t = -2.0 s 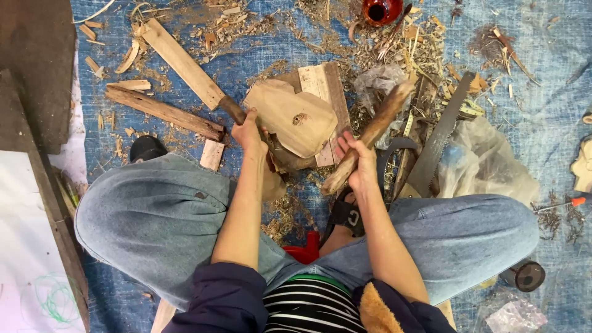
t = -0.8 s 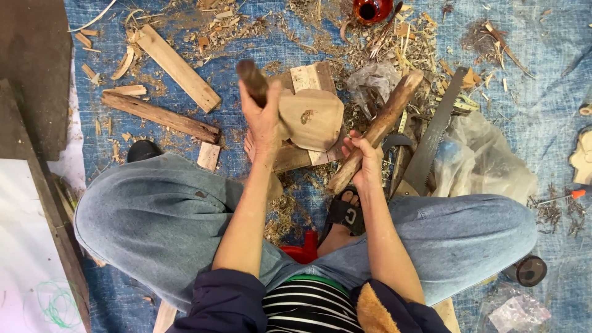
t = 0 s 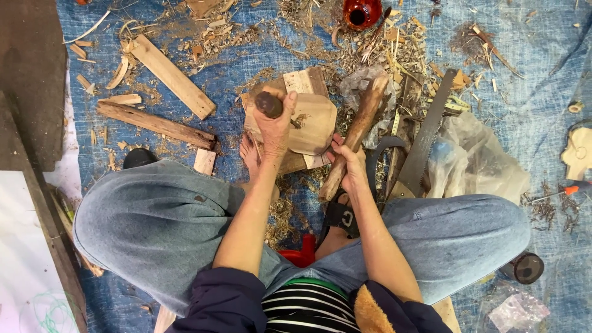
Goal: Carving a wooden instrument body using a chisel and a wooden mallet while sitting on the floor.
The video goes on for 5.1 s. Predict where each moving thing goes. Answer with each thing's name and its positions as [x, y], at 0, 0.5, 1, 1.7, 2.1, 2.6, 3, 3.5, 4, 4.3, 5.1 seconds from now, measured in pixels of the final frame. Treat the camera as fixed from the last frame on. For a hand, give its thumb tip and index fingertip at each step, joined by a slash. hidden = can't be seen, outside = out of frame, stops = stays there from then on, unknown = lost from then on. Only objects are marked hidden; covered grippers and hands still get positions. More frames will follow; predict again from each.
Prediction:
chisel with dark wooden handle: [274, 107] [284, 107] [281, 110] [284, 110] [290, 111] [297, 106] [296, 106] [295, 105] [295, 102] [287, 96] [322, 137]
wooden stick mallet: [355, 137] [356, 136] [356, 134] [357, 134] [360, 132] [492, 92] [441, 81] [538, 96] [463, 75] [359, 96] [367, 160]
left hand: [295, 91]/[287, 103] [310, 96]/[296, 102] [311, 101]/[300, 109] [308, 99]/[297, 108] [314, 106]/[303, 113] [315, 103]/[307, 109] [315, 108]/[308, 109] [315, 109]/[305, 104] [312, 105]/[304, 105] [305, 103]/[295, 102] [342, 135]/[342, 129]
right hand: [335, 148]/[342, 135] [337, 146]/[346, 134] [337, 144]/[347, 133] [337, 143]/[346, 131] [331, 147]/[345, 136] [405, 120]/[495, 85] [393, 127]/[442, 92] [413, 102]/[488, 90] [364, 110]/[401, 75] [333, 139]/[360, 100] [351, 160]/[363, 158]

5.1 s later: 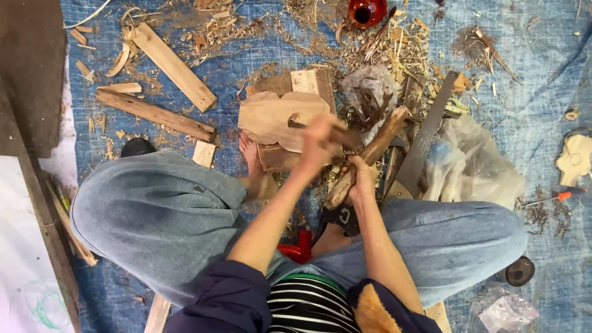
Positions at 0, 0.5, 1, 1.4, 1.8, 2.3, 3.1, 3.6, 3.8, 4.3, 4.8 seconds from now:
chisel with dark wooden handle: [324, 132] [244, 106] [264, 109] [265, 110] [276, 106] [302, 99] [309, 100] [312, 93] [321, 97] [322, 99] [313, 99]
wooden stick mallet: [367, 157] [365, 153] [363, 154] [362, 152] [362, 153] [361, 148] [344, 87] [522, 112] [365, 91] [361, 94] [363, 82]
left hand: [344, 131]/[345, 125] [252, 81]/[248, 94] [281, 90]/[269, 95] [283, 89]/[275, 100] [303, 91]/[292, 102] [323, 93]/[311, 102] [329, 97]/[320, 101] [328, 94]/[325, 80] [338, 102]/[334, 95] [332, 109]/[333, 95] [327, 110]/[325, 100]
right hand: [352, 157]/[363, 156] [346, 155]/[358, 154] [344, 155]/[356, 155] [343, 155]/[354, 154] [341, 156]/[352, 154] [344, 149]/[352, 153] [338, 134]/[360, 125] [437, 93]/[513, 66] [366, 138]/[389, 99] [364, 144]/[388, 111] [354, 143]/[386, 95]

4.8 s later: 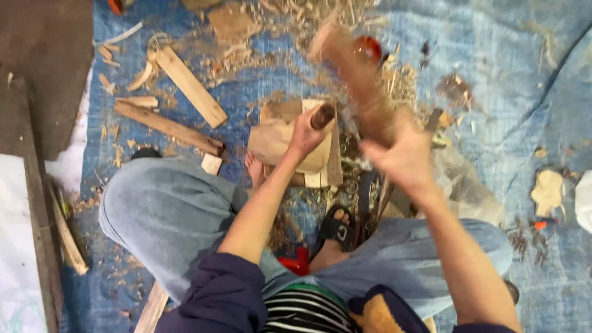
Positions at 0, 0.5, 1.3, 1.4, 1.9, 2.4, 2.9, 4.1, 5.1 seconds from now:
carved wooden instrument body: [285, 145] [285, 145] [285, 145] [285, 145] [285, 145] [285, 145] [300, 140] [294, 145] [294, 145]
chisel with dark wooden handle: [319, 120] [316, 122] [325, 127] [325, 129] [328, 130] [318, 119] [311, 117] [338, 123] [337, 119]
wooden stick mallet: [367, 100] [364, 119] [464, 127] [524, 162] [529, 155] [424, 124] [386, 179] [374, 119] [376, 121]
left hand: [331, 130]/[329, 121] [333, 127]/[327, 120] [335, 135]/[333, 131] [337, 135]/[334, 133] [341, 137]/[335, 135] [333, 137]/[328, 121] [334, 119]/[323, 117] [355, 126]/[352, 108] [354, 123]/[352, 110]
right hand: [360, 149]/[386, 111] [362, 160]/[390, 139] [418, 172]/[442, 147] [496, 149]/[515, 128] [453, 146]/[495, 94] [381, 163]/[400, 153] [362, 187]/[374, 180] [385, 151]/[403, 127] [371, 155]/[389, 142]

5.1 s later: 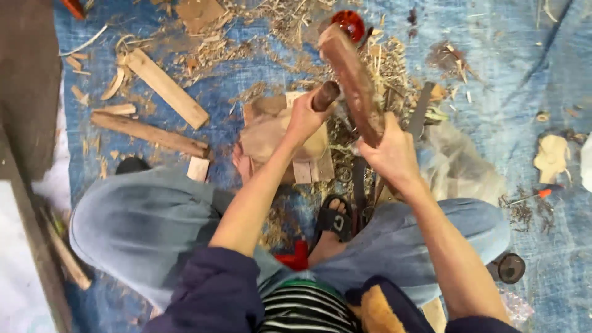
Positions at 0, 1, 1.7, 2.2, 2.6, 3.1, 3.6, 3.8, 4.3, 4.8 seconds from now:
carved wooden instrument body: [281, 137] [281, 137] [281, 137] [281, 137] [281, 137] [280, 134] [276, 117] [275, 115] [278, 117] [270, 118]
chisel with dark wooden handle: [321, 101] [336, 121] [324, 128] [345, 145] [346, 147] [340, 146] [347, 144] [346, 143] [337, 145] [333, 148]
wooden stick mallet: [361, 102] [346, 151] [464, 111] [432, 142] [423, 142] [432, 146] [447, 153] [446, 151] [421, 155] [418, 158]
left hand: [340, 104]/[337, 89] [357, 118]/[346, 119] [339, 124]/[337, 117] [361, 146]/[363, 138] [362, 150]/[360, 143] [252, 124]/[240, 116] [248, 110]/[238, 106] [240, 110]/[231, 103] [259, 126]/[259, 124] [259, 128]/[259, 124]
right hand: [358, 140]/[376, 124] [329, 156]/[341, 148] [415, 152]/[436, 140] [397, 149]/[418, 145] [387, 150]/[402, 145] [390, 152]/[427, 149] [401, 157]/[424, 155] [399, 158]/[423, 154] [378, 167]/[405, 160] [379, 170]/[404, 163]

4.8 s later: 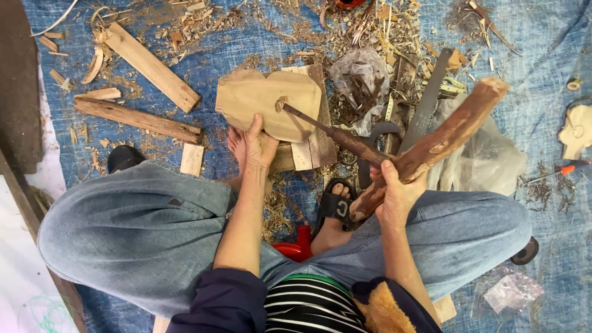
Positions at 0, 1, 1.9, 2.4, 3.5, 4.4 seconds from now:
carved wooden instrument body: [269, 105] [276, 105] [281, 90] [326, 126] [312, 120] [302, 134]
chisel with dark wooden handle: [339, 136] [349, 136] [370, 133] [395, 155] [390, 151] [331, 108]
wooden stick mallet: [433, 148] [451, 151] [472, 161] [486, 158] [494, 158] [429, 90]
left hand: [258, 113]/[259, 107] [266, 115]/[263, 110] [285, 118]/[277, 113] [323, 146]/[328, 148] [319, 144]/[321, 145] [354, 126]/[355, 102]
right hand: [388, 161]/[417, 152] [403, 159]/[424, 154] [438, 161]/[454, 160] [425, 165]/[455, 165] [425, 163]/[459, 165] [373, 133]/[408, 105]

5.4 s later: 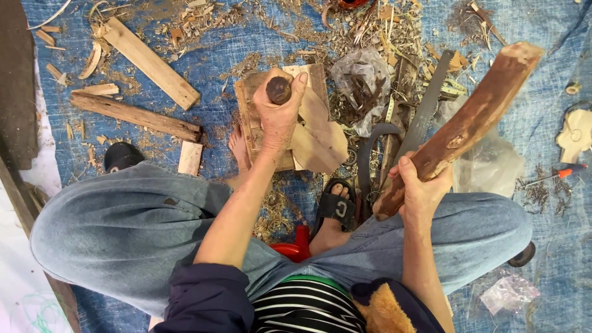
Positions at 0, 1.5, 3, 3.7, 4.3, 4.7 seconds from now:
chisel with dark wooden handle: [279, 93] [311, 95] [318, 99] [281, 88] [310, 101] [314, 104]
wooden stick mallet: [459, 134] [558, 79] [535, 105] [402, 103] [424, 93] [336, 108]
left hand: [304, 73]/[295, 90] [327, 84]/[319, 87] [333, 94]/[326, 82] [294, 72]/[289, 72] [323, 98]/[314, 83] [321, 111]/[319, 106]
right hand: [404, 159]/[430, 147] [470, 70]/[495, 24] [421, 109]/[454, 87] [371, 161]/[392, 123] [401, 140]/[430, 107] [368, 158]/[376, 131]

